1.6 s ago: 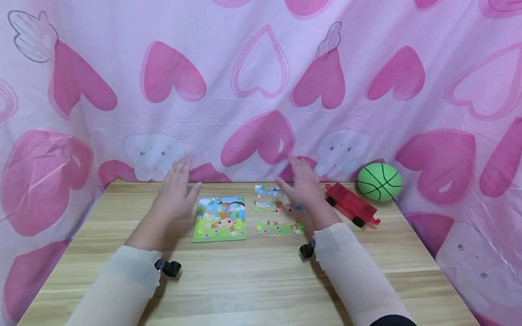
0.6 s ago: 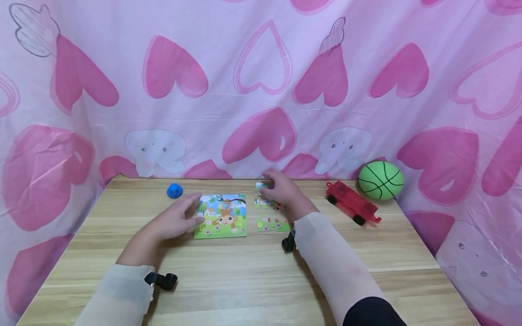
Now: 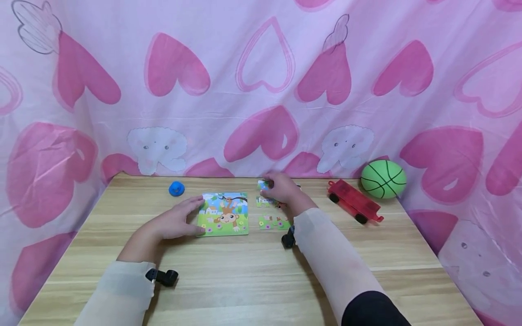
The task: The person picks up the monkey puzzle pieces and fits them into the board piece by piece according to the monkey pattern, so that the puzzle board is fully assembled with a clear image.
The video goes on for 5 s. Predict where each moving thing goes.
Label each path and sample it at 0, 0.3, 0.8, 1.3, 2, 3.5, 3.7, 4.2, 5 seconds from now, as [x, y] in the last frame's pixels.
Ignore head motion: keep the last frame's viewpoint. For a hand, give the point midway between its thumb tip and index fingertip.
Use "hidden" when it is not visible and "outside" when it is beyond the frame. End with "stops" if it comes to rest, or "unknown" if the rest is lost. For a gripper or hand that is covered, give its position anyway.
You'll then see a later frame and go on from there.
sky and leaves corner puzzle piece: [263, 185] [263, 184] [257, 184] [239, 188] [213, 197] stops
right hand: [261, 185] [260, 185] [255, 182] [237, 184] [214, 194] [208, 202] [208, 202] [225, 182] [278, 180]

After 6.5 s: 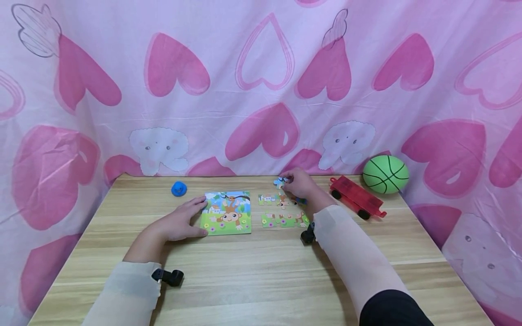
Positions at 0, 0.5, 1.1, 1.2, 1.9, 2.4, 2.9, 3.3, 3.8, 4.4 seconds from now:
tree branch edge puzzle piece: [280, 182] [261, 182] [234, 194] [230, 196] stops
right hand: [282, 182] [263, 178] [233, 193] [230, 194] [224, 197] [224, 199] [222, 201] [222, 201] [230, 194] [276, 183]

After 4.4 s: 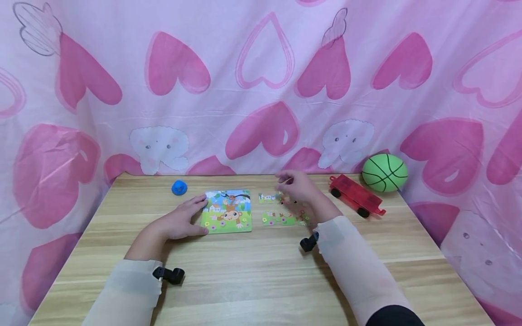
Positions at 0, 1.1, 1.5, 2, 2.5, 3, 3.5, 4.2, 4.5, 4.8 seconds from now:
branch and sky corner puzzle piece: hidden [297, 184] [299, 182] [296, 180] [273, 183] [255, 188] [241, 193] stops
right hand: [277, 182] [298, 184] [299, 183] [296, 179] [271, 182] [251, 188] [238, 194] [237, 197] stops

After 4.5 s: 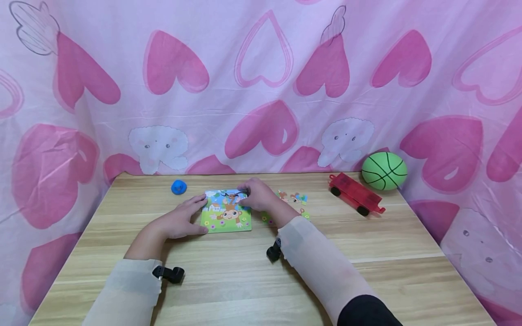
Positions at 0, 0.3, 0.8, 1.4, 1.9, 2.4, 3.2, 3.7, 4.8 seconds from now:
white fence puzzle piece: [266, 196] [266, 196] [266, 196] [266, 196] [266, 196] [267, 196] [257, 194] [231, 202] [215, 208]
right hand: [237, 197] [237, 198] [237, 197] [257, 191] [266, 197] [266, 196] [254, 192] [231, 204] [213, 213]

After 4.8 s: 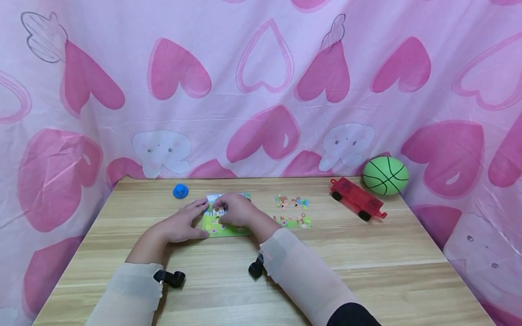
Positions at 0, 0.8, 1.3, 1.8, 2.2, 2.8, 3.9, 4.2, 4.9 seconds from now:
right hand: [215, 216] [212, 216] [211, 214] [210, 216] [209, 215] [211, 216] [262, 193] [275, 193] [278, 197]

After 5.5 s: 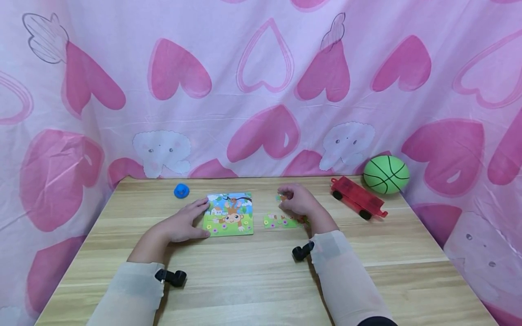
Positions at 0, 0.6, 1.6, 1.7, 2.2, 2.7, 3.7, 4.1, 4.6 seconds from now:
monkey head center puzzle piece: [282, 199] [282, 198] [247, 204] [240, 206] [231, 209] stops
right hand: [279, 199] [282, 194] [241, 206] [237, 208] [227, 207] [228, 207] [227, 209] stops

